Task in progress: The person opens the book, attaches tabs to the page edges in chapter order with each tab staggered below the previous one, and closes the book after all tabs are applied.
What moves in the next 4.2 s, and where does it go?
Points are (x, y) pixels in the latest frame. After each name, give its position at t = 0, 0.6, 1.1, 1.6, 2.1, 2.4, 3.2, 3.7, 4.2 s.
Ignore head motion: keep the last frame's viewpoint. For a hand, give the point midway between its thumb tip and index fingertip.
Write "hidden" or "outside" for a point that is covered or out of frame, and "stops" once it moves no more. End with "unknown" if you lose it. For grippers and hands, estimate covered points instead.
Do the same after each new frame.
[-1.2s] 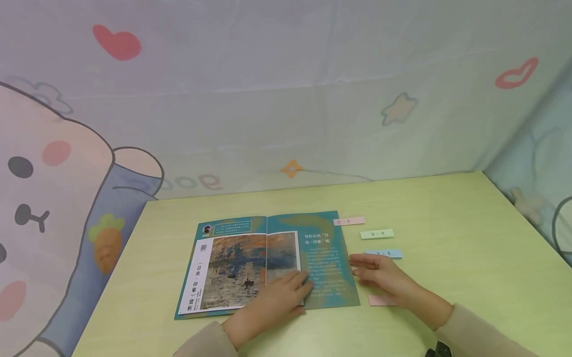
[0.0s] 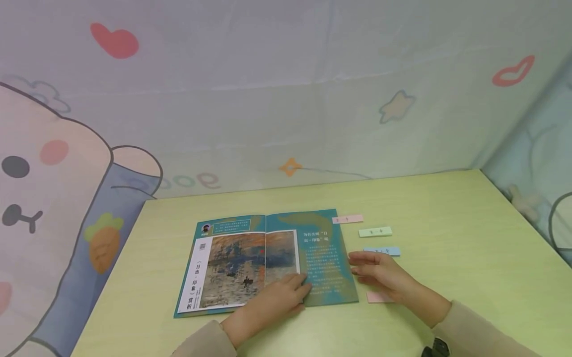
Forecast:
left hand: (306, 287) (306, 288) (310, 288) (326, 273) (329, 248) (327, 234) (318, 233) (298, 234) (268, 234)
right hand: (345, 257) (346, 252) (342, 250) (338, 244) (335, 239) (330, 235) (316, 234) (310, 237) (295, 241)

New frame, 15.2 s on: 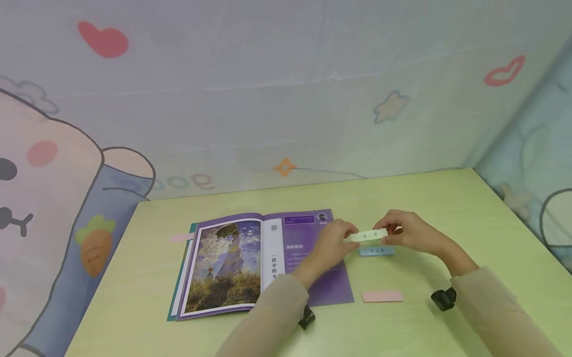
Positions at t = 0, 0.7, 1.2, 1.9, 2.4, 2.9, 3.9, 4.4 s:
green sticky tab pad: (368, 236) (366, 254) (366, 263) (365, 259) (363, 259) (362, 257) stops
left hand: (353, 236) (350, 252) (349, 261) (348, 257) (348, 256) (348, 254) stops
right hand: (369, 233) (368, 251) (367, 259) (366, 254) stops

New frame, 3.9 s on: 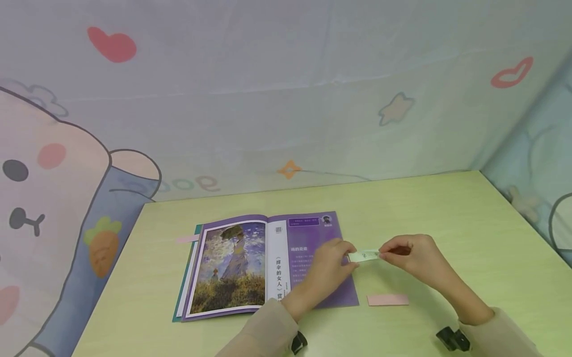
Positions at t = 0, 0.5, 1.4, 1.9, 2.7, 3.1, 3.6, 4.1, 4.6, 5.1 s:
green sticky tab pad: (365, 257) (366, 255) (367, 254) (367, 255) (391, 265) (386, 280) (386, 284) stops
green labeled chapter tab: (365, 256) (364, 256) (364, 260) (366, 259) (377, 235) (379, 233) (373, 237) (365, 237) (352, 231) (349, 235)
left hand: (351, 253) (350, 253) (350, 252) (351, 253) (378, 262) (367, 275) (363, 280) (336, 260) (329, 239) (330, 241)
right hand: (372, 251) (371, 254) (372, 259) (376, 255) (389, 232) (389, 233) (381, 234) (371, 231) (358, 224) (352, 226)

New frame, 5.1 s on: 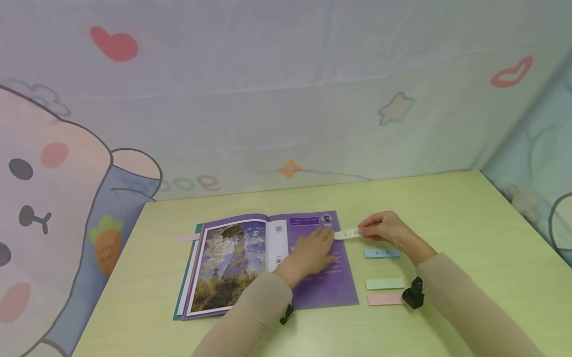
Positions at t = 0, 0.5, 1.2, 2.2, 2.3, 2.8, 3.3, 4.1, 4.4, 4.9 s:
left hand: (331, 241) (336, 245) (339, 248) (339, 250) (339, 250) (343, 247) (343, 246) (337, 248) stops

